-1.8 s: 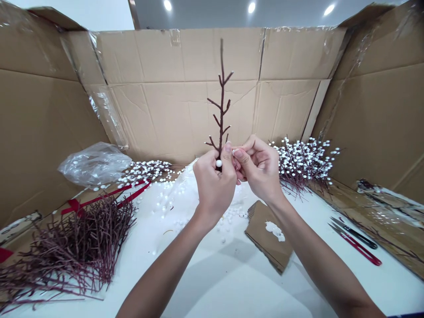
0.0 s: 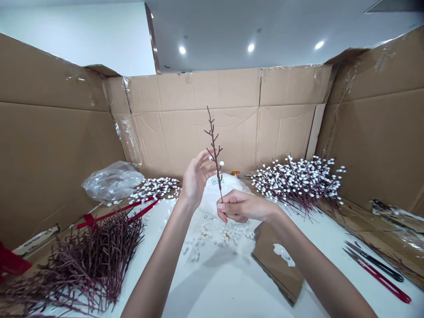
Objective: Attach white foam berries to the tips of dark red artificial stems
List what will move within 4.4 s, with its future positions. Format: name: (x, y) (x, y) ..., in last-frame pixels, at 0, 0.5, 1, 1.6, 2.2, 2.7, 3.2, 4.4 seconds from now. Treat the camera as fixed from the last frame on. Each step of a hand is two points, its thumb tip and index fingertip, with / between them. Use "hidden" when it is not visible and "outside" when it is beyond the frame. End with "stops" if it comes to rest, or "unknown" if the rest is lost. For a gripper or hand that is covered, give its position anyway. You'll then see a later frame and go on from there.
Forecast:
dark red artificial stem: (217, 164) (207, 167) (204, 163) (194, 160) (216, 175) (219, 179) (226, 178) (229, 176)
white foam berry: hidden (219, 214) (227, 206) (233, 200) (233, 189) (238, 174) (241, 171) (245, 168)
left hand: (204, 154)/(216, 151) (210, 153)/(212, 160) (207, 151)/(211, 162) (192, 153)/(198, 161) (222, 160)/(222, 171) (226, 159)/(227, 171) (231, 160)/(235, 174) (237, 164)/(237, 180)
right hand: (216, 207)/(226, 222) (213, 211)/(213, 224) (233, 169)/(242, 188) (228, 198)/(225, 189) (230, 184)/(231, 182) (235, 168)/(236, 174) (238, 169)/(237, 169) (246, 164)/(254, 171)

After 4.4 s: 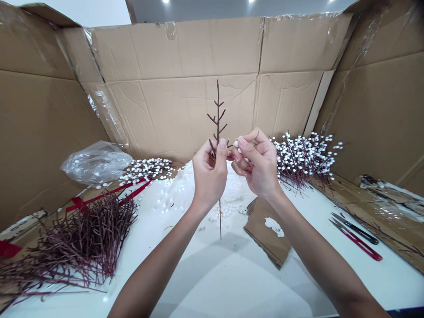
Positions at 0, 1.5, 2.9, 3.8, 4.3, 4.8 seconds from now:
dark red artificial stem: (219, 155) (218, 149) (216, 148) (214, 144) stops
white foam berry: (237, 144) (233, 147) (229, 147) (229, 145) (228, 147) (225, 148)
left hand: (227, 140)/(228, 158) (228, 142)/(231, 162) (223, 146)/(222, 166) (223, 141)/(224, 163) (220, 143)/(220, 166) (221, 143)/(220, 167)
right hand: (238, 139)/(248, 147) (234, 141)/(242, 151) (232, 146)/(239, 159) (232, 140)/(238, 151) (229, 143)/(240, 157) (226, 145)/(238, 158)

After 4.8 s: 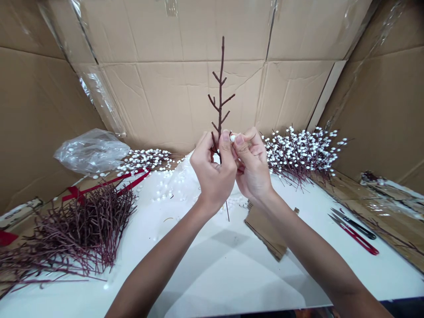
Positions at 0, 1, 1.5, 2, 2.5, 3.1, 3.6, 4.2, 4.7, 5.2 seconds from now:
dark red artificial stem: (219, 131) (225, 135) (229, 132) (228, 133) (225, 131) (224, 131) (225, 131) (225, 131) (224, 127) (226, 127)
white foam berry: (233, 138) (253, 124) (247, 125) (243, 130) (240, 131) (240, 133) stops
left hand: (228, 132)/(226, 158) (234, 129)/(232, 150) (239, 132)/(238, 151) (238, 131)/(233, 151) (235, 130)/(228, 152) (235, 132)/(232, 150) (239, 132)/(238, 149) (240, 132)/(239, 150) (236, 132)/(241, 146) (235, 132)/(239, 147)
right hand: (235, 134)/(245, 150) (257, 118)/(250, 119) (251, 120)/(252, 127) (245, 127)/(247, 132) (243, 130)/(242, 132) (242, 132)/(240, 133) (242, 132)/(239, 134) (241, 135)/(238, 135) stops

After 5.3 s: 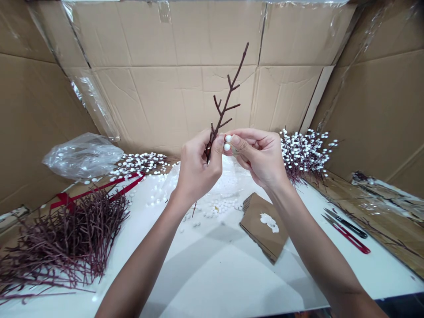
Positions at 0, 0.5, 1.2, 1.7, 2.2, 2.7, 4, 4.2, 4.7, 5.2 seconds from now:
white foam berry: (228, 138) (227, 138) (231, 140) (229, 141) (226, 141) (226, 142) (224, 143) (226, 140) (228, 138) (238, 130)
left hand: (226, 137)/(229, 153) (226, 135)/(230, 150) (228, 137)/(225, 155) (225, 135)/(225, 156) (222, 135)/(223, 154) (221, 136)/(221, 154) (221, 136)/(219, 156) (223, 135)/(223, 154) stops
right hand: (229, 137)/(226, 137) (230, 136)/(225, 136) (231, 143)/(231, 137) (227, 142)/(228, 137) (226, 144)/(226, 138) (225, 144)/(225, 139) (223, 146)/(226, 144) (226, 142)/(227, 139) (230, 139)/(227, 136) (240, 128)/(234, 131)

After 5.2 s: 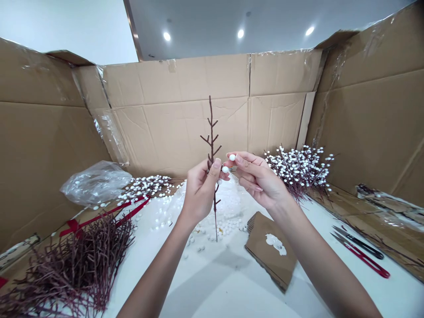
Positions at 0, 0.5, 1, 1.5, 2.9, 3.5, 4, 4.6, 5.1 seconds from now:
dark red artificial stem: (213, 163) (199, 181) (199, 174) (214, 171) (220, 170) (220, 167) (221, 169) (220, 169) (220, 158)
white foam berry: (233, 157) (229, 168) (229, 173) (240, 162) (235, 159) (233, 161) (232, 164) (229, 163) (230, 161)
left hand: (222, 159)/(224, 175) (201, 161)/(200, 179) (197, 170)/(196, 182) (221, 169)/(213, 180) (230, 172)/(220, 188) (229, 173)/(217, 189) (227, 175)/(216, 192) (225, 174)/(217, 189) (225, 171)/(221, 183)
right hand: (233, 156)/(230, 158) (230, 166)/(226, 170) (230, 176)/(227, 174) (239, 167)/(239, 165) (235, 160)/(234, 158) (232, 164)/(232, 160) (229, 167)/(231, 162) (227, 165)/(228, 165) (227, 161)/(231, 161)

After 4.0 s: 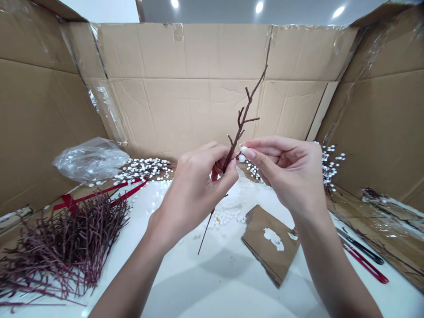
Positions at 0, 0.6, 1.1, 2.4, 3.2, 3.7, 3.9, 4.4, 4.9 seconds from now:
dark red artificial stem: (230, 155) (228, 156) (229, 141) (218, 147) (224, 145) (225, 147) (225, 147) (219, 139) (216, 140)
white foam berry: (244, 150) (240, 149) (241, 146) (236, 150) (235, 152) stops
left hand: (235, 164)/(222, 181) (233, 162)/(223, 179) (234, 158)/(227, 172) (228, 147)/(221, 172) (232, 149)/(220, 173) (234, 151)/(222, 174) (234, 149)/(223, 173) (230, 146)/(218, 175) (231, 144)/(225, 173)
right hand: (240, 154)/(243, 148) (237, 151)/(238, 151) (239, 146)/(242, 147) (234, 151)/(238, 151) (233, 153)/(238, 156) (233, 154)/(237, 155) (232, 155)/(236, 156) (229, 153)/(233, 155) (231, 156)/(233, 154)

